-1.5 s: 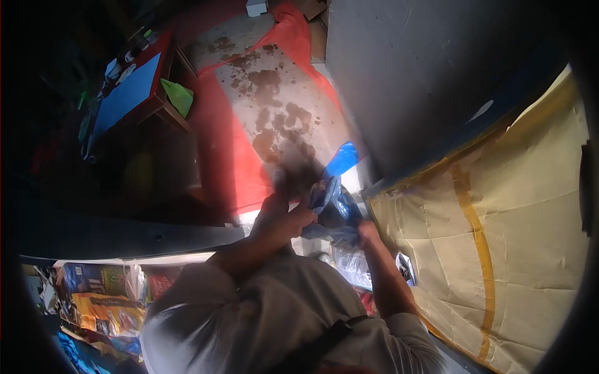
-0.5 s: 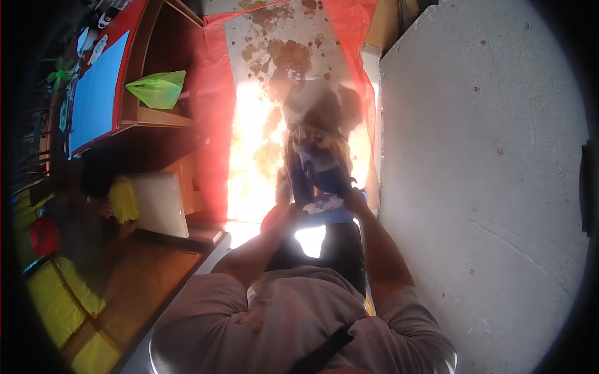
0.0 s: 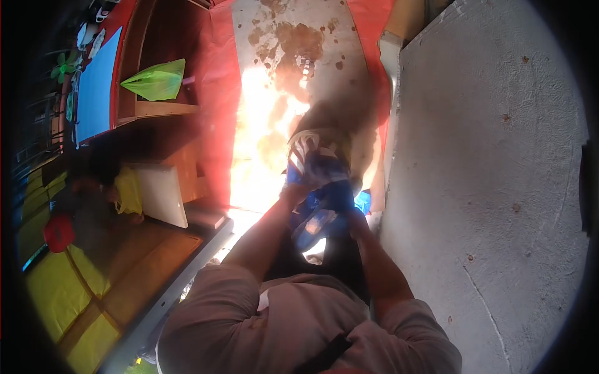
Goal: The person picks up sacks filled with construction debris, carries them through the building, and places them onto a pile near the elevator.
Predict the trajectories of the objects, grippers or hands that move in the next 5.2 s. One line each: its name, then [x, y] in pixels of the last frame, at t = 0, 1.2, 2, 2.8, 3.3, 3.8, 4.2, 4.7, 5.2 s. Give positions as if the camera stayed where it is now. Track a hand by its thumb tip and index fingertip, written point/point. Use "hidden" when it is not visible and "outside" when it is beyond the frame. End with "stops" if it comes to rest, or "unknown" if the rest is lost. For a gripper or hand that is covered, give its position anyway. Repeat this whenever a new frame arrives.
blue and green FUJI sack: [320, 180] [257, 50] hidden hidden hidden hidden hidden hidden hidden
left hand: [312, 182]/[298, 181] [246, 44]/[247, 52] unknown
right hand: [345, 210]/[341, 209] [284, 56]/[281, 65] unknown

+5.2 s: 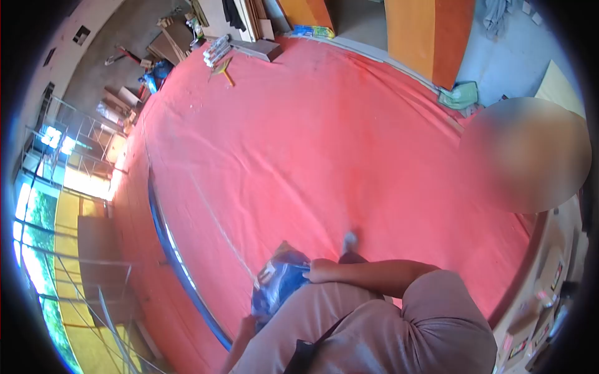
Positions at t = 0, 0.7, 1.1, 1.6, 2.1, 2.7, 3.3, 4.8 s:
blue and green FUJI sack: [279, 281] [297, 60] [309, 14] outside outside outside outside outside
left hand: [265, 327]/[265, 318] [279, 80]/[279, 81] [299, 19]/[300, 22] outside outside outside outside outside
right hand: [303, 276]/[306, 266] [312, 51]/[317, 57] [322, 12]/[324, 15] outside outside outside outside outside

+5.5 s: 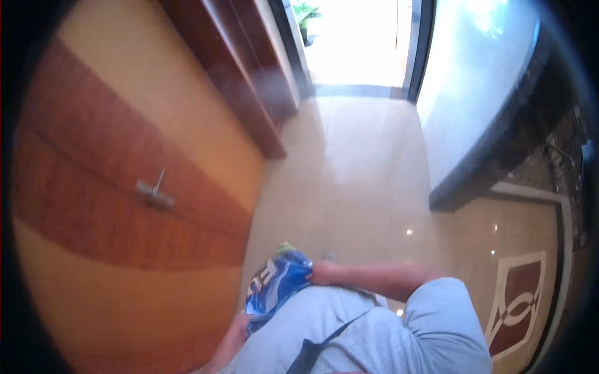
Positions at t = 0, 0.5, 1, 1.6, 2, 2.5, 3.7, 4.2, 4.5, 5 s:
blue and green FUJI sack: [277, 283] [309, 157] [309, 94] [334, 45] [336, 25] [344, 10] outside outside outside outside
left hand: [256, 317]/[257, 315] [293, 163]/[290, 167] [297, 84]/[293, 89] [328, 30]/[327, 33] [333, 8]/[333, 10] outside outside outside outside outside
right hand: [304, 281]/[315, 281] [336, 119]/[342, 125] [332, 59]/[337, 64] [351, 19]/[353, 23] [350, 7]/[353, 11] outside outside outside outside outside

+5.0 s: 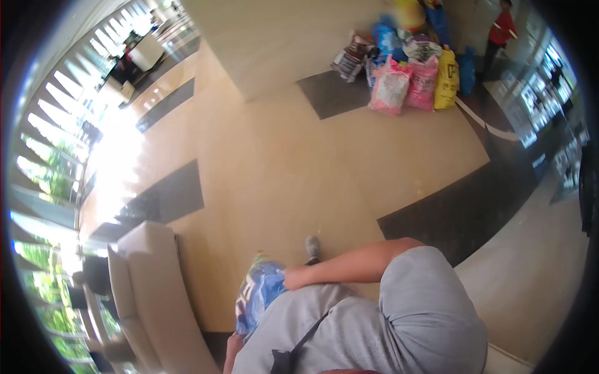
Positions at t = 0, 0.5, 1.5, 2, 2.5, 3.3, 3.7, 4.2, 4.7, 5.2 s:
blue and green FUJI sack: [259, 292] [288, 155] [343, 67] [354, 67] [359, 66] stops
left hand: [245, 338]/[248, 334] [262, 168]/[263, 166] [330, 49]/[329, 50] [350, 50]/[351, 51] [329, 30]/[326, 31] [363, 41]/[363, 42] [370, 52]/[369, 52] [452, 120]/[452, 120] [422, 115]/[424, 117] [393, 160]/[395, 156]
right hand: [285, 287]/[293, 284] [324, 124]/[329, 130] [359, 50]/[359, 53] [367, 43]/[367, 48] [361, 39]/[361, 46] [344, 86]/[336, 87] [333, 94]/[324, 93] [355, 115]/[347, 113] [336, 124]/[330, 119] [281, 169]/[277, 174]

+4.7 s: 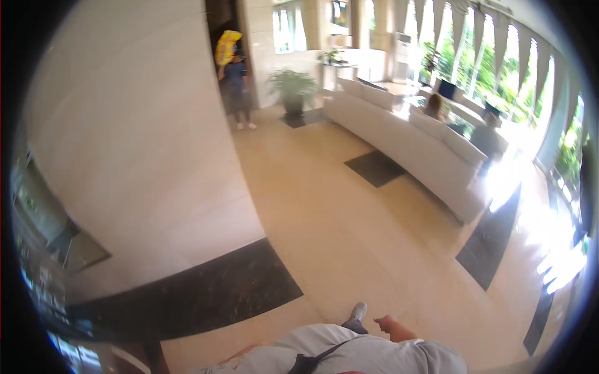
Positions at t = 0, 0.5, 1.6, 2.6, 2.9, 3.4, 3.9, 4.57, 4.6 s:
left hand: [269, 349]/[266, 350] [315, 282]/[312, 290] [367, 171]/[363, 174] [388, 197]/[390, 204] [397, 195]/[399, 201] [399, 197]/[402, 203] [401, 204]/[403, 209] [393, 200]/[395, 207] [394, 200]/[396, 207]
right hand: [373, 322]/[380, 328] [405, 243]/[407, 245] [422, 94]/[417, 97] [421, 87]/[423, 90] [420, 86]/[424, 89] [418, 96]/[418, 97] [404, 103]/[405, 102] [371, 155]/[367, 156] [370, 155]/[367, 156]

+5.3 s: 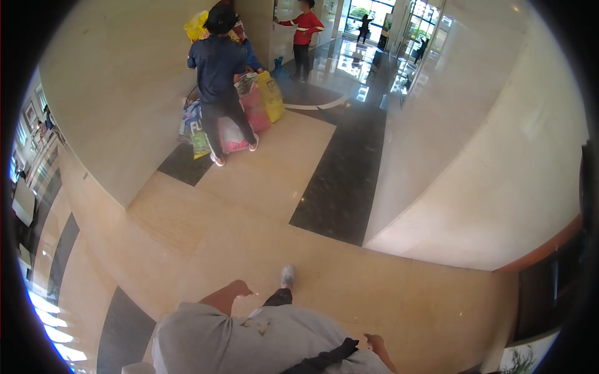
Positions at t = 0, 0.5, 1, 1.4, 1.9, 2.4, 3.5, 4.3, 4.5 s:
left hand: [250, 295]/[242, 294] [265, 210]/[257, 213] [284, 179]/[276, 183] [304, 154]/[298, 158] [319, 93]/[315, 95] [332, 94]/[328, 95] [339, 65]/[337, 67] [348, 68]/[346, 69] [345, 65]/[344, 67]
right hand: [364, 337]/[365, 337] [361, 256]/[362, 262] [372, 194]/[375, 201] [380, 148]/[382, 152] [378, 138]/[376, 138] [381, 103]/[384, 107] [372, 77]/[373, 78] [367, 65]/[367, 66] [366, 65]/[366, 65]

